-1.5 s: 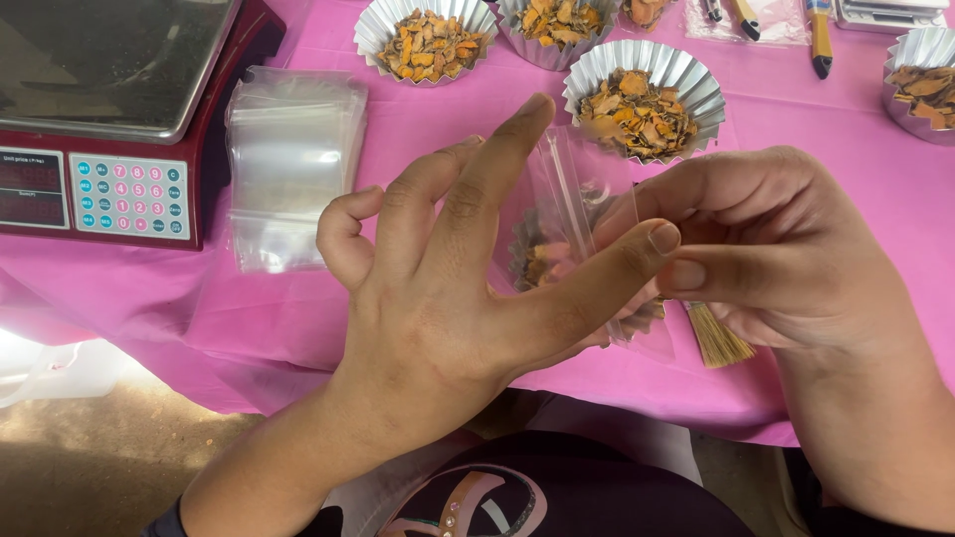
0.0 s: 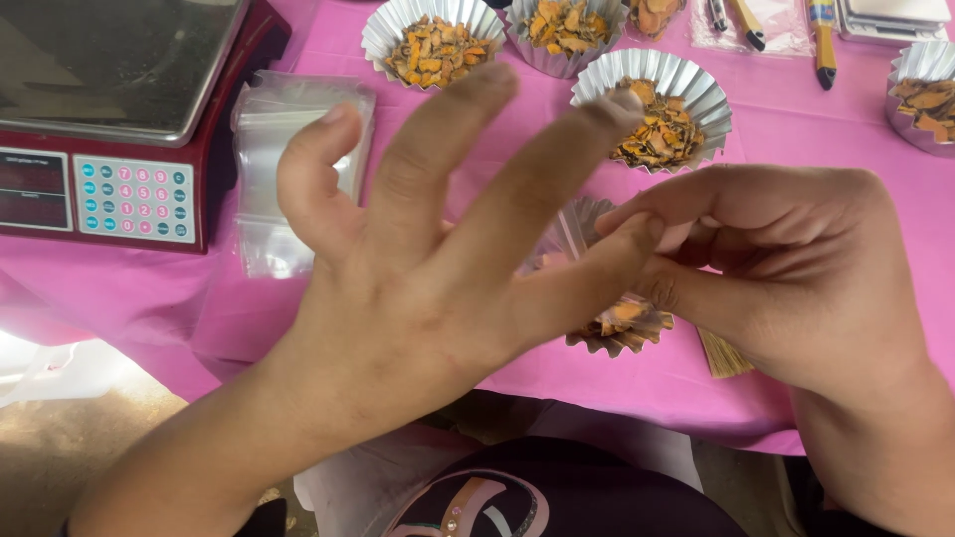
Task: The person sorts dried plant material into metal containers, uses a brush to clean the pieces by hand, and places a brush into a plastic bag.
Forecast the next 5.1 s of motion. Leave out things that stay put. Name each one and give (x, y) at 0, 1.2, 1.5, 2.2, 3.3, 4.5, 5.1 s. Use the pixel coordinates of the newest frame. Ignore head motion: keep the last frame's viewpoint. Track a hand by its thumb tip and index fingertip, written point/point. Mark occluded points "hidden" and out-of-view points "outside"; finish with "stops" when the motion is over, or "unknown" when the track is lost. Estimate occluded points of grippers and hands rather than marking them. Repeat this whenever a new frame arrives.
clear plastic zip bag: (575, 239) (597, 275) (518, 155) (494, 137) (489, 188) (423, 246) (425, 233)
yellow-handled paintbrush: (710, 336) (710, 336) (710, 336) (710, 336) (693, 285) (547, 261) (526, 234)
left hand: (639, 209)/(641, 219) (537, 162)/(527, 229) (545, 165)/(523, 207) (592, 259)/(565, 147) (519, 226)/(459, 148) (625, 192)/(701, 226) (647, 235)/(721, 178)
right hand: (631, 271)/(627, 231) (616, 231)/(592, 241) (590, 180)/(582, 193) (563, 138)/(562, 138) (694, 335)/(730, 324) (661, 256)/(697, 250) (659, 246)/(671, 262)

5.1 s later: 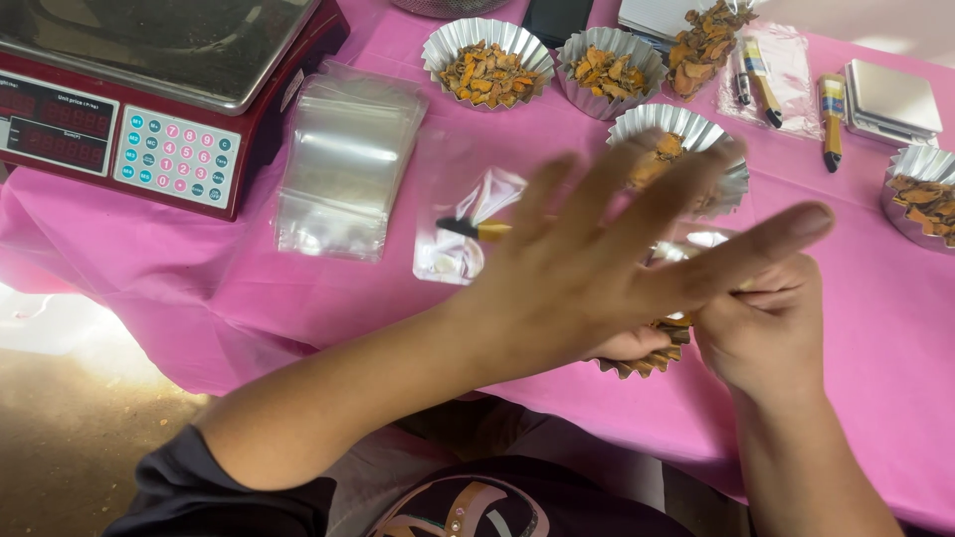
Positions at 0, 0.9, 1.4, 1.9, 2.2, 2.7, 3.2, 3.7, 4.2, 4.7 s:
clear plastic zip bag: (477, 231) (518, 252) (536, 234) (548, 227) (553, 241) (568, 248) (575, 247) (568, 247) (563, 249) (558, 252)
yellow-handled paintbrush: (582, 243) (561, 237) (593, 232) (600, 234) (586, 243) (584, 251) (587, 250) (582, 248) (577, 249) (572, 252)
left hand: (687, 263)/(777, 217) (532, 271)/(492, 163) (361, 219)/(417, 126) (412, 254)/(428, 173) (426, 227)/(409, 168) (457, 225)/(413, 178) (478, 227)/(424, 189) (473, 223)/(430, 213) (466, 226)/(428, 215) (466, 227)/(418, 205)
right hand: (689, 278)/(700, 293) (647, 290)/(661, 241) (657, 269)/(675, 233) (663, 281)/(683, 249) (651, 281)/(652, 294) (652, 290)/(657, 305) (652, 289)/(662, 305) (644, 297)/(656, 299) (633, 299)/(641, 296) (628, 311)/(635, 301)

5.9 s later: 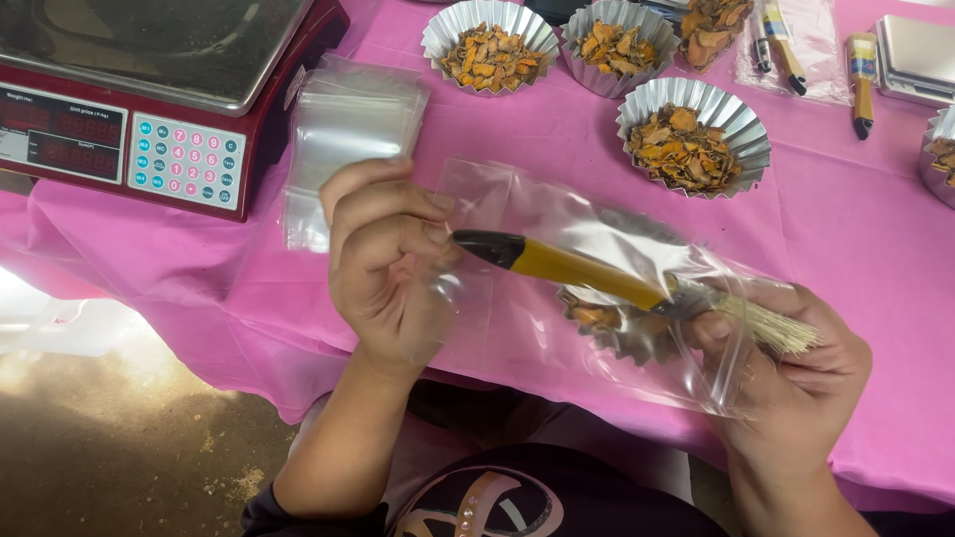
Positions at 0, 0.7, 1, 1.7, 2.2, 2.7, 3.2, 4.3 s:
clear plastic zip bag: (597, 291) (649, 311) (641, 308) (579, 289) (603, 302) (609, 277) (635, 265) (587, 247)
yellow-handled paintbrush: (634, 291) (674, 305) (654, 309) (617, 321) (615, 307) (629, 276) (602, 269) (587, 229)
left hand: (443, 238)/(437, 244) (428, 294)/(477, 261) (459, 278)/(469, 265) (490, 277)/(483, 228) (546, 316)/(477, 253) (582, 323)/(510, 217) (607, 361)/(592, 150) (640, 296)/(623, 183)
right hand: (708, 320)/(731, 289) (782, 359)/(779, 319) (762, 364)/(748, 325) (707, 341)/(686, 313) (666, 317)/(688, 311) (667, 302)/(686, 300) (638, 283)/(623, 254) (643, 229)/(633, 211)

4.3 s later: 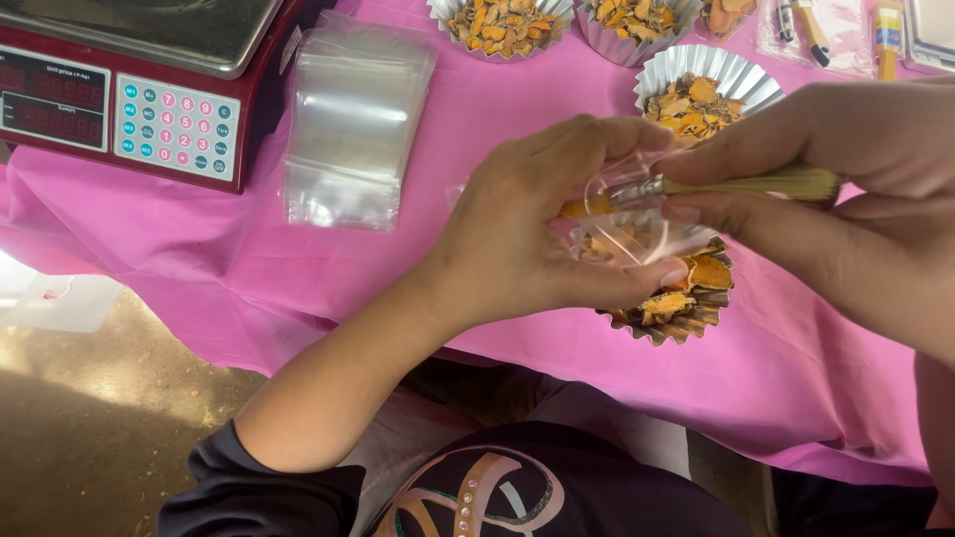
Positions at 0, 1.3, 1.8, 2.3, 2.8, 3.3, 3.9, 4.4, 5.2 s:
clear plastic zip bag: (619, 216) (603, 185) (594, 208) (626, 192) (497, 140) (471, 156) (612, 122) (616, 153) (639, 119)
yellow-handled paintbrush: (619, 197) (593, 176) (579, 206) (636, 162) (629, 167) (601, 196) (624, 146) (634, 168) (686, 128)
left hand: (674, 268)/(664, 146) (638, 226)/(641, 207) (660, 255)/(678, 95) (636, 239)/(675, 91) (654, 157)/(742, 132) (679, 165)/(744, 145) (581, 173)/(568, 24) (604, 178)/(579, 55) (586, 178)/(514, 52)
right hand: (682, 196)/(671, 177) (685, 177)/(602, 154) (617, 196)/(615, 167) (700, 177)/(701, 139) (698, 204)/(703, 166) (688, 235)/(644, 235) (688, 172)/(680, 124) (698, 211)/(677, 163) (752, 124)/(722, 82)

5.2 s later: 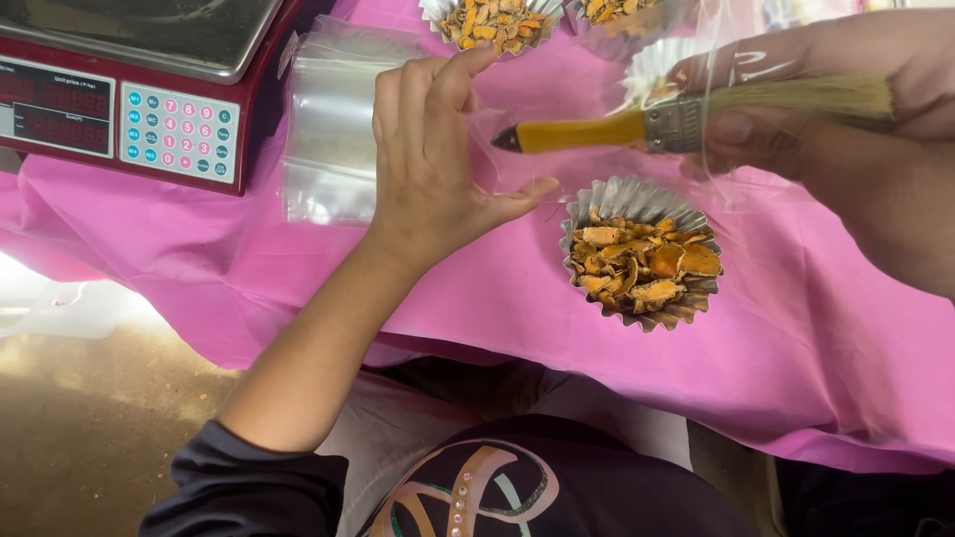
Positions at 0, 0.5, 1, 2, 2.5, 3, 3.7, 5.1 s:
clear plastic zip bag: (612, 119) (592, 101) (574, 112) (601, 110) (613, 98) (611, 108) (608, 112) (645, 139)
yellow-handled paintbrush: (657, 127) (658, 110) (637, 128) (656, 110) (691, 81) (683, 100) (683, 102) (708, 136)
left hand: (566, 177)/(489, 57) (471, 150)/(466, 109) (518, 171)/(457, 112) (468, 145)/(469, 133) (470, 151)/(477, 150) (435, 110)/(446, 92) (466, 144)/(463, 142) (473, 176)/(497, 135)
right hand: (717, 121)/(690, 81) (715, 103)/(669, 96) (675, 120)/(661, 123) (699, 106)/(707, 96) (735, 75)/(745, 108) (720, 116)/(714, 94) (731, 107)/(745, 58) (774, 159)/(727, 115)

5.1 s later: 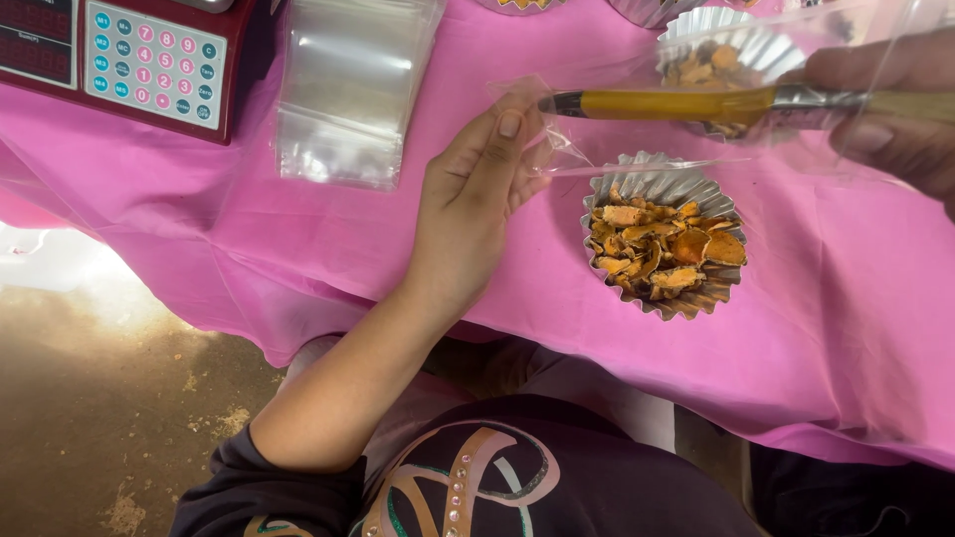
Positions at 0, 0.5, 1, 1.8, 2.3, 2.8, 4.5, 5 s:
clear plastic zip bag: (701, 101) (685, 107) (665, 101) (685, 69) (680, 96) (692, 119) (670, 159) (670, 161)
yellow-handled paintbrush: (761, 106) (747, 118) (748, 107) (737, 70) (765, 94) (768, 113) (736, 163) (741, 169)
left hand: (510, 128)/(535, 85) (509, 117)/(516, 98) (491, 126)/(496, 93) (511, 144)/(495, 114) (499, 146)/(510, 153) (500, 175)/(502, 173) (477, 162)/(496, 165) (466, 163)/(483, 174)
right hand: (839, 134)/(781, 85) (804, 142)/(774, 96) (837, 123)/(766, 82) (780, 95)/(781, 50) (821, 117)/(806, 101) (904, 108)/(833, 130) (790, 162)/(763, 149) (807, 186)/(763, 163)

